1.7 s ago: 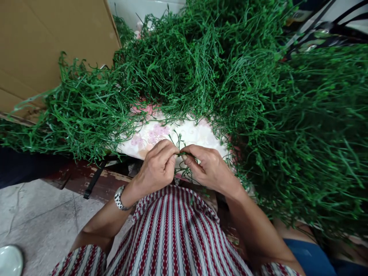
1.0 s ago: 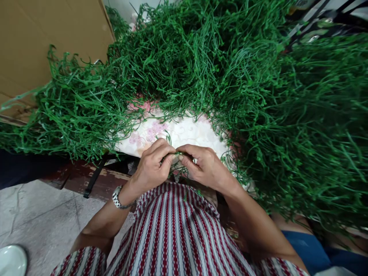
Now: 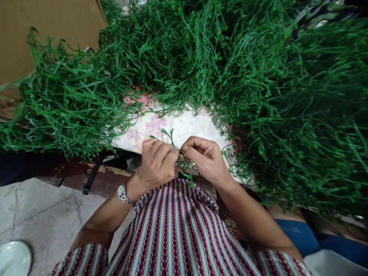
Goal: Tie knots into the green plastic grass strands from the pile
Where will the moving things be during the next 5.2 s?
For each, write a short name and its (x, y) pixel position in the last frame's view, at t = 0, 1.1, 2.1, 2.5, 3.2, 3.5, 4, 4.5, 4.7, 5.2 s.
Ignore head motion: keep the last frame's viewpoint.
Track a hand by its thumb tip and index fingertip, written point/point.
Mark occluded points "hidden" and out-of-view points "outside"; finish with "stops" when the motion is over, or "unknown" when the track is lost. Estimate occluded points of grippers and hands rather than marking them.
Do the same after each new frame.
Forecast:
green plastic grass sprig: (181, 159) (179, 158) (170, 165) (175, 162) (176, 167) (174, 174) (175, 179) (169, 174) (170, 170) (172, 166)
left hand: (172, 157)/(178, 157) (172, 158)/(177, 161) (176, 145)/(179, 147) (177, 143)/(178, 141) (179, 150)/(175, 150) (177, 164)/(174, 164) (178, 173)/(175, 174) (161, 157)/(159, 157) (169, 150)/(166, 150) (172, 143)/(169, 143)
right hand: (182, 147)/(182, 153) (181, 157)/(175, 157) (202, 147)/(193, 149) (174, 154)/(171, 141) (179, 156)/(181, 160) (178, 169)/(186, 175) (180, 180)/(189, 185) (195, 167)/(195, 170) (193, 163)/(191, 163) unknown

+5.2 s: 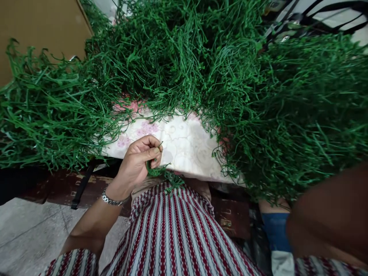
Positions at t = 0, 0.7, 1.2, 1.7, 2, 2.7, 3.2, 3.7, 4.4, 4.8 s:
green plastic grass sprig: (163, 172) (155, 159) (176, 141) (184, 145) (188, 149) (182, 182) (187, 209) (168, 190) (186, 164) (187, 162)
left hand: (162, 149)/(159, 150) (158, 128)/(156, 130) (173, 127)/(171, 121) (179, 135)/(179, 139) (182, 135)/(183, 138) (192, 169)/(184, 176) (191, 199)/(176, 205) (175, 214)/(161, 229) (185, 146)/(189, 148) (189, 142)/(190, 146)

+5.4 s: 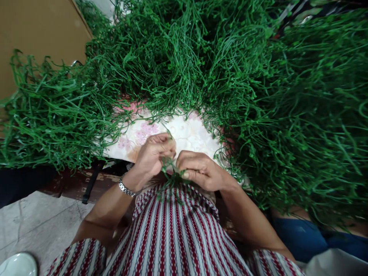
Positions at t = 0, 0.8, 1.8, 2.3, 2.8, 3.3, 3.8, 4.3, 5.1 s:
green plastic grass sprig: (173, 173) (174, 160) (172, 166) (176, 149) (178, 155) (183, 154) (178, 158) (180, 164) (182, 171)
left hand: (179, 139)/(169, 149) (181, 127)/(180, 134) (178, 118)/(176, 128) (175, 75)/(173, 99) (185, 82)/(183, 104) (167, 111)/(164, 98) (177, 151)/(176, 155) (178, 155)/(177, 158) (179, 167)/(172, 175)
right hand: (182, 174)/(183, 177) (173, 155)/(177, 154) (231, 143)/(229, 144) unknown

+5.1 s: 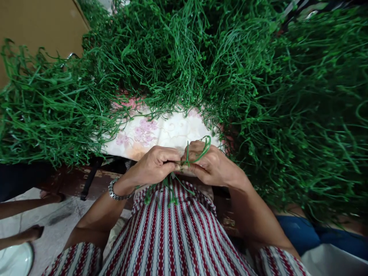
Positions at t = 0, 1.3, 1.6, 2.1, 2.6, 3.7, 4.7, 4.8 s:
green plastic grass sprig: (181, 169) (177, 156) (178, 156) (182, 155) (176, 157) (169, 161) stops
left hand: (178, 164)/(171, 173) (183, 141)/(178, 143) (184, 143)/(177, 144) (188, 146)/(185, 149) (181, 144)/(176, 147) (172, 140)/(164, 150) (159, 135)/(151, 145) (162, 135)/(154, 144)
right hand: (183, 165)/(185, 169) (310, 101)/(303, 98) (302, 114)/(308, 95) (178, 154)/(182, 128) (177, 153)/(184, 164) (175, 157)/(173, 164) (214, 138)/(203, 133) (207, 139)/(196, 133)

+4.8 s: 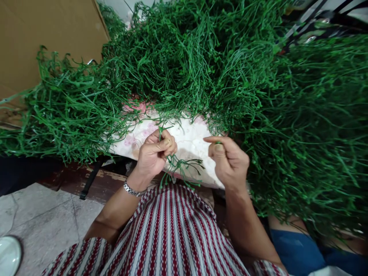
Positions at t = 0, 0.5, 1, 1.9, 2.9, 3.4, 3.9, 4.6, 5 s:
green plastic grass sprig: (177, 164) (174, 163) (173, 169) (174, 161) (175, 164) (171, 169) (178, 162) (184, 160) (182, 159)
left hand: (174, 139)/(165, 147) (175, 143)/(166, 151) (173, 144)/(162, 152) (173, 142)/(167, 150) (170, 143)/(164, 148) (173, 146)/(164, 152) (163, 140)/(155, 146) (181, 156)/(182, 144) (177, 158)/(179, 161)
right hand: (214, 146)/(203, 140) (177, 163)/(177, 164) (177, 170)/(178, 173) (179, 160)/(177, 156) (180, 161)/(177, 164) (179, 173)/(176, 178) (226, 143)/(220, 147) (183, 158)/(183, 156) (180, 160)/(181, 161)

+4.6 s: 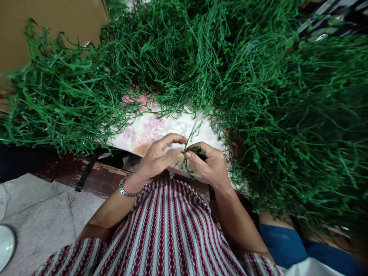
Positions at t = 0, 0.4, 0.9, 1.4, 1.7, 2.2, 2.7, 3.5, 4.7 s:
green plastic grass sprig: (186, 155) (184, 154) (182, 171) (178, 166) (183, 158) (180, 160) (174, 159) (179, 147) (177, 142)
left hand: (184, 151)/(186, 139) (179, 153)/(181, 157) (183, 172)/(170, 172) (179, 160)/(167, 165) (180, 154)/(173, 161) (182, 155)/(171, 161) (180, 150)/(173, 154) (179, 141)/(168, 149) (181, 140)/(175, 145)
right hand: (185, 153)/(185, 151) (182, 155)/(183, 156) (182, 171)/(191, 178) (194, 162)/(192, 168) (186, 153)/(184, 160) (180, 162)/(184, 165) (181, 162)/(181, 165) unknown

